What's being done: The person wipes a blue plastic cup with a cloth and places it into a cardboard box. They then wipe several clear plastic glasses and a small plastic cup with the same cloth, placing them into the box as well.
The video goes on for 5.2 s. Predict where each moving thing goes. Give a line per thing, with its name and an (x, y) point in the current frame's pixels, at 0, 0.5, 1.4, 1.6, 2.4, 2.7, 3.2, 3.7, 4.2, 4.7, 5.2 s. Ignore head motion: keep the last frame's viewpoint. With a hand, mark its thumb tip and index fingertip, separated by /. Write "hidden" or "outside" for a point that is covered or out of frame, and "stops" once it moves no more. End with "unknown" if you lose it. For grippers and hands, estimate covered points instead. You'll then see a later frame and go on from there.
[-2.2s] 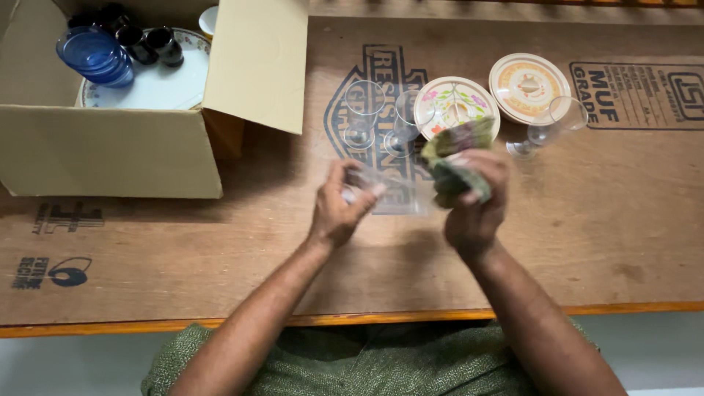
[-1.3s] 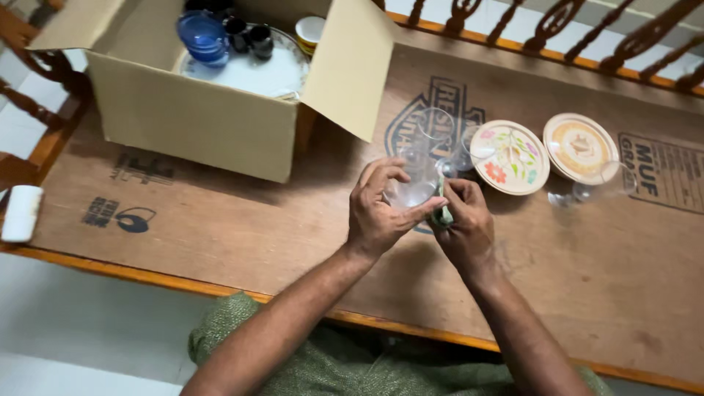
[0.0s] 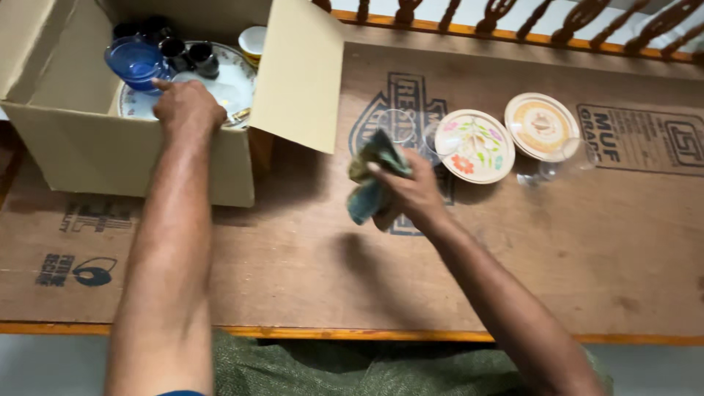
green and yellow cloth: (376, 178) (461, 198) (413, 228) (456, 205) (441, 196) (398, 207) (397, 218) (433, 214) (398, 219) (387, 207) (398, 224)
clear plastic cup: (192, 90) (203, 109) stops
clear plastic stemmed glass: (387, 132) (387, 132) (371, 194) (380, 204) (388, 217) (376, 217) (374, 213) (378, 208) (377, 212) (369, 204) (381, 214)
round clear plastic glass base: hidden hidden hidden (377, 256) (326, 208) (316, 217) (328, 202) (326, 200) (326, 198) (317, 196) (333, 192)
left hand: (211, 107)/(190, 91) (384, 160)/(373, 119) (380, 197)/(358, 175) (390, 199)/(378, 173) (372, 232)/(395, 193) (372, 230)/(384, 188) (383, 230)/(405, 195) (371, 223)/(392, 186) (378, 225)/(401, 193) (369, 218)/(388, 183) (382, 223)/(410, 199)
right hand: (372, 167)/(370, 157) (491, 181)/(470, 171) (454, 187)/(428, 183) (516, 196)/(476, 168) (453, 191)/(459, 188) (400, 254)/(399, 209) (391, 245)/(388, 233) (434, 229)/(460, 211) (404, 230)/(405, 217) (418, 244)/(399, 224) (399, 263)/(391, 210)

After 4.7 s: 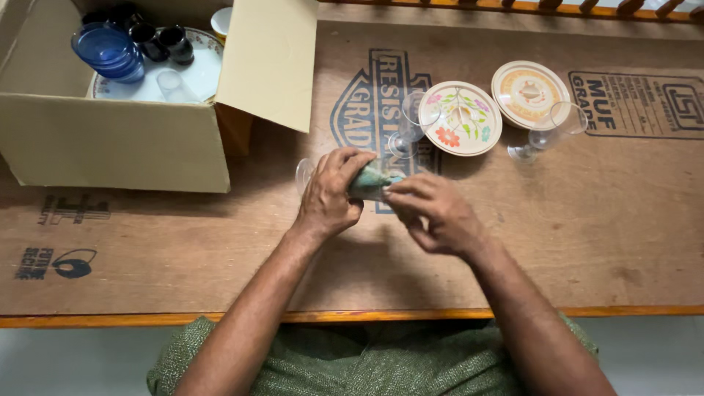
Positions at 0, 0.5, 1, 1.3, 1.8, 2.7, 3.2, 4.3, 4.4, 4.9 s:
green and yellow cloth: (374, 180) (386, 197) (379, 187) (382, 202) (388, 207) (403, 162) (394, 161) (414, 185) (416, 181) (425, 184)
clear plastic stemmed glass: (357, 179) (369, 185) (366, 178) (370, 182) (366, 178) (394, 187) (378, 176) (349, 162) (347, 160) (353, 160)
round clear plastic glass base: (305, 175) (321, 169) (309, 160) (316, 161) (309, 151) (375, 244) (371, 230) (392, 186) (394, 180) (407, 175)
left hand: (357, 193)/(372, 154) (370, 197)/(395, 169) (363, 184)/(385, 165) (368, 192)/(392, 172) (361, 185)/(388, 175) (375, 170)/(393, 172) (357, 161)/(375, 162) (366, 170)/(351, 154) (367, 172)/(352, 154) (363, 179)/(337, 147)
right hand: (408, 217)/(387, 197) (390, 237)/(378, 183) (392, 221)/(366, 196) (381, 221)/(370, 188) (379, 225)/(373, 204) (402, 170)/(408, 136) (396, 169)/(395, 140) (394, 199)/(396, 173) (398, 197)/(397, 169) (405, 187)/(397, 165)

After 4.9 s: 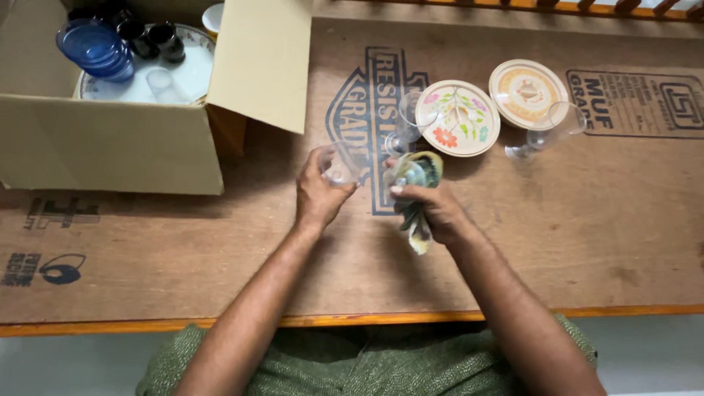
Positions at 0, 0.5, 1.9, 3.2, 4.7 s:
green and yellow cloth: (418, 185) (422, 192) (398, 182) (390, 190) (377, 181)
clear plastic stemmed glass: (343, 163) (326, 160) (354, 137) stops
round clear plastic glass base: (400, 176) (405, 168) (364, 184) (335, 169) (361, 192)
left hand: (356, 180)/(329, 148) (343, 166)/(315, 160) (359, 177)/(365, 166) (305, 153)/(343, 145) (345, 182)/(368, 179)
right hand: (398, 189)/(390, 166) (406, 170)/(400, 170) (406, 173)/(414, 152) (400, 205)/(397, 171) (375, 205)/(372, 176)

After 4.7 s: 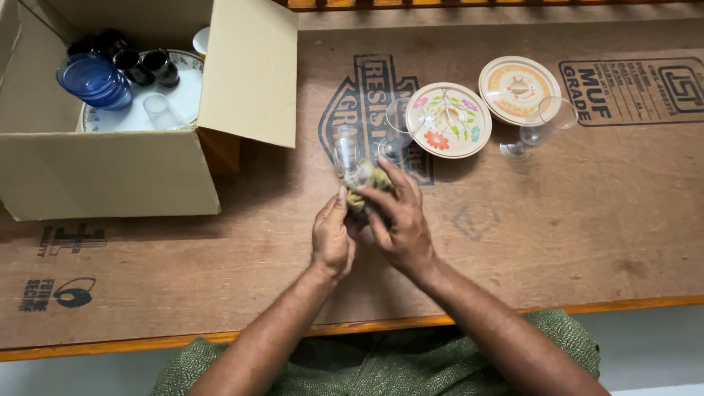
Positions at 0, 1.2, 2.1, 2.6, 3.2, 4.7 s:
green and yellow cloth: (367, 189) (393, 196) (388, 176) (391, 194) (389, 195) (369, 197)
round clear plastic glass base: (354, 200) (348, 182) (373, 196) (349, 177) (353, 185) (354, 191)
left hand: (338, 191)/(360, 187) (350, 190)/(350, 173) (367, 196)/(368, 180) (355, 189)/(346, 163) (366, 198)/(363, 180) (342, 178)/(356, 172)
right hand: (367, 214)/(362, 185) (408, 199)/(388, 179) (400, 181)/(391, 155) (404, 189)/(394, 167) (397, 189)/(388, 170) (384, 208)/(373, 186)

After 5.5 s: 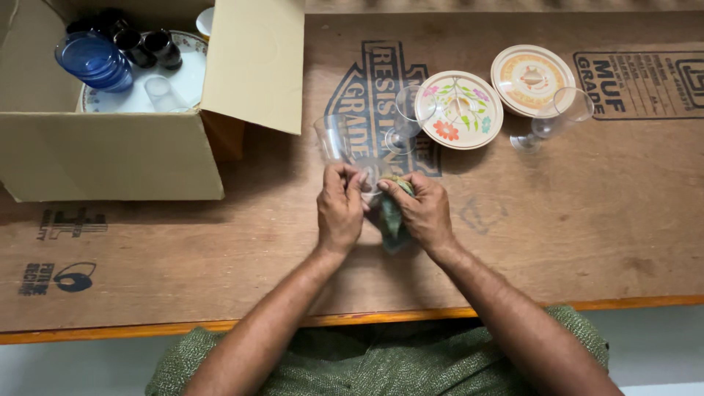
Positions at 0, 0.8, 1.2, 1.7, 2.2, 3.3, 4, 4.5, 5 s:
green and yellow cloth: (393, 211) (394, 219) (396, 201) (417, 218) (432, 218) (432, 218) (409, 187) (395, 183) (384, 183)
clear plastic stemmed glass: (333, 139) (333, 139) (333, 139) (333, 139) (333, 139) (336, 156) (403, 188) (398, 202) (400, 203)
round clear plastic glass base: (368, 181) (377, 188) (364, 177) (392, 202) (395, 190) (387, 178) stops
left hand: (360, 176)/(354, 174) (371, 183)/(364, 183) (361, 171)/(355, 174) (379, 201)/(384, 195) (379, 185)/(383, 190) (342, 185)/(305, 142) (368, 214)/(379, 164) (365, 218)/(376, 175) (369, 220)/(376, 176)
right hand: (387, 184)/(388, 186) (383, 187)/(388, 186) (404, 179)/(415, 177) (380, 198)/(413, 204) (396, 186)/(399, 174) (407, 220)/(435, 165) (416, 170)/(410, 165) (404, 220)/(366, 199) (385, 231)/(361, 203)

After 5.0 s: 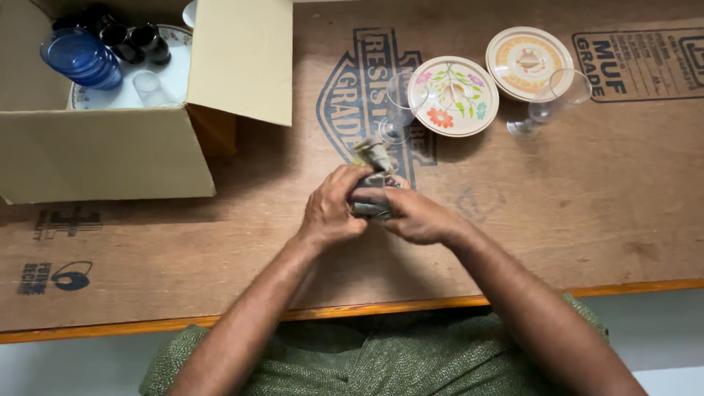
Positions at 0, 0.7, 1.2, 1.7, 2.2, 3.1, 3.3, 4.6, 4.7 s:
green and yellow cloth: (374, 176) (368, 186) (375, 201) (451, 189) (437, 165) (437, 165) (437, 165) (401, 180) (389, 169)
clear plastic stemmed glass: (365, 194) (342, 159) (339, 158) (308, 144) (311, 160) (319, 160) (319, 157) (299, 135) (296, 128)
round clear plastic glass base: (370, 170) (370, 170) (370, 170) (370, 170) (364, 177) (372, 160) (370, 163) (311, 157) (311, 153)
left hand: (362, 213)/(367, 168) (320, 154)/(318, 133) (356, 176)/(308, 133) (342, 158)/(289, 127) (348, 170)/(293, 134) (348, 166)/(290, 141) (350, 167)/(294, 138) (337, 159)/(271, 130) (349, 161)/(295, 132)
right hand: (377, 224)/(352, 197) (354, 201)/(369, 156) (367, 185)/(364, 190) (402, 200)/(427, 163) (381, 188)/(373, 172) (377, 166)/(371, 164) (375, 170)/(370, 166) (414, 182)/(406, 156) (417, 178)/(398, 147)

